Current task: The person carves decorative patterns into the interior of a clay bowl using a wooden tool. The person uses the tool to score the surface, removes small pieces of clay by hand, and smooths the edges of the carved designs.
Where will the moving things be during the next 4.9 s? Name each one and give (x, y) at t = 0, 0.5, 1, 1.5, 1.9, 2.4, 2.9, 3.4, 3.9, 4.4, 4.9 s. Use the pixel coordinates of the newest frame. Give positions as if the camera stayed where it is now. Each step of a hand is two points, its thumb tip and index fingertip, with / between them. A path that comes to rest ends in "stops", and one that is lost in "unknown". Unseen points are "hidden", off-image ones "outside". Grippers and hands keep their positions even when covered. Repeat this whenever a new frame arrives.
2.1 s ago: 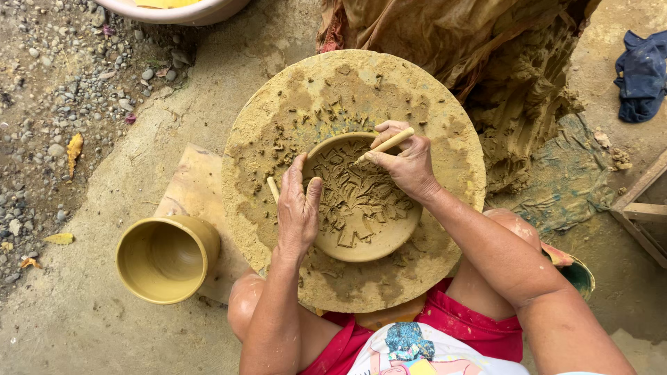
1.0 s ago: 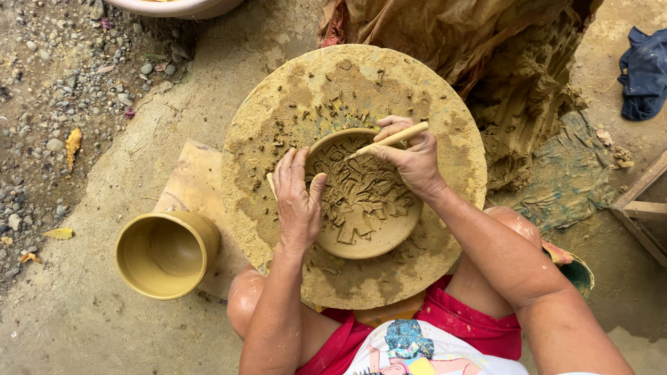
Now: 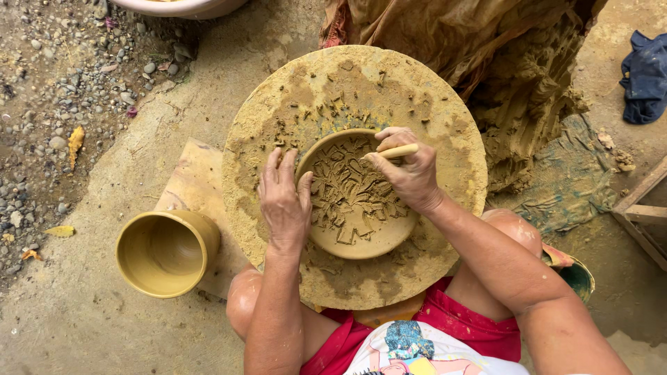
wooden carving tool: (394, 152) (402, 146) (393, 152) (390, 151) (387, 148) (384, 163) (409, 139) (395, 142) (386, 134) (382, 146) (384, 146)
left hand: (309, 170)/(291, 151) (317, 178)/(298, 153) (319, 179)/(300, 154) (322, 181)/(300, 153) (321, 180)/(299, 154) (338, 182)/(338, 168) (275, 169)/(272, 164) (299, 177)/(281, 155) (310, 179)/(299, 156) stops
right hand: (369, 155)/(376, 158) (372, 152)/(377, 154) (371, 153)/(375, 156) (367, 152)/(373, 158) (366, 153)/(369, 156) (372, 175)/(367, 165) (392, 144)/(392, 141) (375, 154)/(376, 146) (370, 144)/(373, 141) (362, 156)/(367, 152) (366, 155)/(368, 151)

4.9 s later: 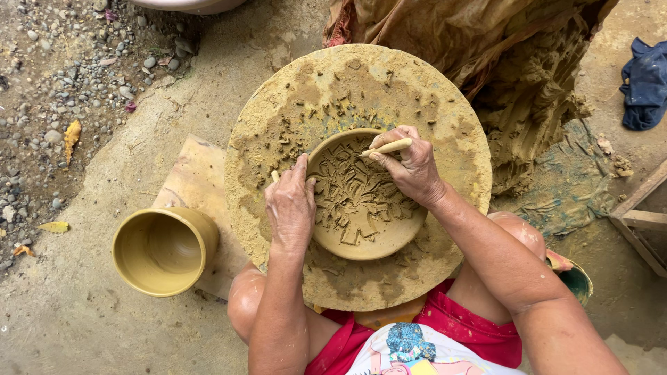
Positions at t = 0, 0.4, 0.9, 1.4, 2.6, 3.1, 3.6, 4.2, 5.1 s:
wooden carving tool: (388, 147) (390, 144) (393, 144) (391, 146) (394, 154) (397, 149) (389, 155) (382, 162) (394, 150)
left hand: (313, 180)/(302, 154) (312, 181)/(301, 155) (314, 179)/(302, 153) (316, 181)/(303, 155) (307, 176)/(294, 175) (319, 177)/(305, 159) stops
right hand: (369, 156)/(372, 152) (371, 152)/(376, 152) (373, 150)/(377, 147) (371, 152)/(376, 149) (370, 157)/(384, 156) (377, 151)/(380, 150) (368, 156)/(375, 154) (362, 161)/(366, 160) (374, 151)/(379, 154)

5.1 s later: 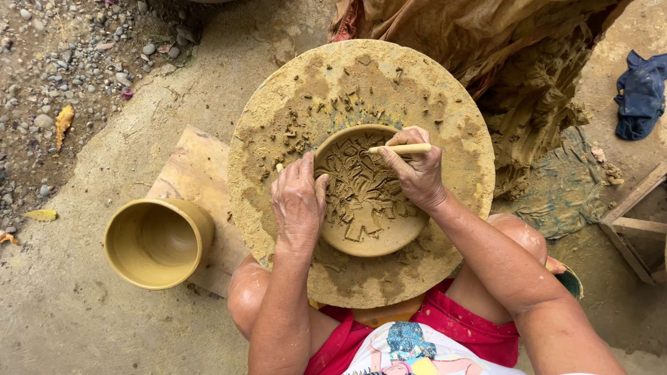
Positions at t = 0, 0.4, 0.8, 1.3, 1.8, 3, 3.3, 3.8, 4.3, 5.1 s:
wooden carving tool: (401, 149) (402, 146) (395, 161) (402, 146) (400, 145) (413, 147) (396, 163) (452, 128) (427, 145) (415, 165)
left hand: (326, 178)/(308, 151) (327, 177)/(308, 150) (347, 171)/(342, 162) (312, 170)/(300, 172) (314, 170)/(299, 157) (321, 166)/(310, 152) (349, 175)/(348, 161) (306, 165)/(290, 174) (306, 188)/(302, 144) (310, 179)/(304, 155)
right hand: (381, 149)/(386, 152) (382, 148)/(390, 156) (383, 174)/(384, 160) (385, 148)/(388, 151) (381, 147)/(388, 151) (396, 145)/(399, 150) (382, 175)/(383, 161) (444, 130)/(446, 125) (408, 154)/(409, 150) (394, 165)/(397, 166)

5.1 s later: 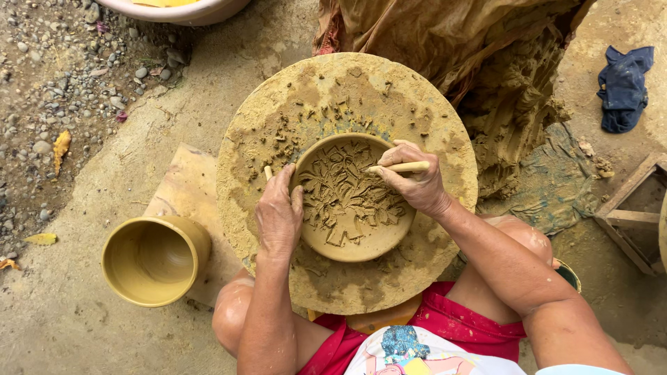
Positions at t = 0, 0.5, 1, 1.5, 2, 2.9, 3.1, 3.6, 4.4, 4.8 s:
wooden carving tool: (399, 168) (395, 169) (400, 160) (398, 160) (383, 176) (393, 162) (389, 163) (392, 162) (396, 157) (383, 186)
left hand: (299, 188)/(291, 165) (300, 186)/(291, 164) (300, 187)/(291, 164) (301, 187)/(291, 164) (345, 187)/(338, 173) (300, 188)/(287, 163) (299, 190)/(289, 163) (299, 188)/(289, 160) (300, 185)/(282, 157) (352, 196)/(338, 178)
right hand: (378, 170)/(381, 170) (372, 170)/(378, 171) (380, 162)/(383, 163) (376, 162)/(380, 165) (364, 193)/(362, 179) (372, 166)/(377, 166) (367, 165)/(377, 168) (371, 164)/(383, 169) (377, 163)/(389, 169) (362, 194)/(364, 187)

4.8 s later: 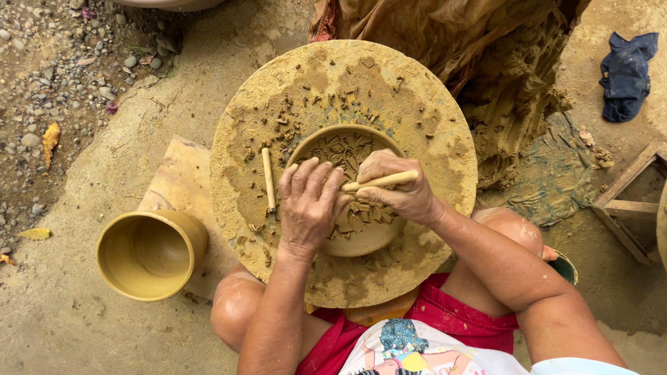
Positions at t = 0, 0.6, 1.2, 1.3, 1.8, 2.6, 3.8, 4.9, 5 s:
wooden carving tool: (381, 181) (395, 164) (385, 169) (384, 170) (392, 164) (392, 163) (433, 137) (410, 161) (407, 158)
left hand: (349, 191)/(335, 172) (283, 174)/(275, 165) (293, 182)/(281, 162) (293, 182)/(281, 161) (293, 182)/(281, 160) (292, 181)/(281, 160) (309, 181)/(293, 186) (283, 176)/(278, 166) (284, 178)/(280, 166)
right hand: (360, 190)/(362, 182) (373, 164)/(380, 170) (363, 168)/(370, 176) (363, 168)/(371, 178) (369, 163)/(379, 171) (370, 164)/(382, 171) (423, 142)/(421, 134) (387, 169)/(394, 169) (380, 164)/(388, 166)

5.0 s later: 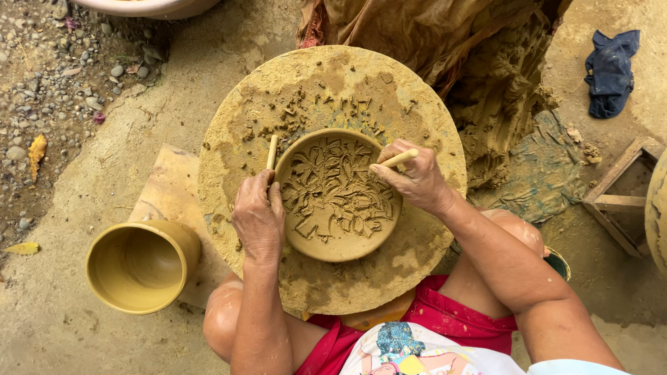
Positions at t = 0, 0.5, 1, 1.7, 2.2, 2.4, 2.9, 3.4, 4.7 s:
wooden carving tool: (396, 159) (386, 160) (382, 161) (405, 158) (398, 162) (400, 157) (398, 160) (393, 159) (374, 188)
left hand: (275, 186)/(271, 174) (277, 186)/(271, 172) (277, 185)/(271, 171) (277, 179)/(269, 170) (328, 185)/(317, 182) (283, 179)/(269, 179) (279, 193)/(270, 177) (279, 194)/(269, 177) (343, 202)/(324, 181)
right hand: (370, 166)/(378, 168) (364, 166)/(376, 164) (364, 165)/(381, 169) (382, 162)/(384, 166) (385, 176)/(383, 173) (379, 165)/(382, 168) (377, 167)/(383, 168) (374, 164)/(381, 168) (356, 205)/(350, 193)

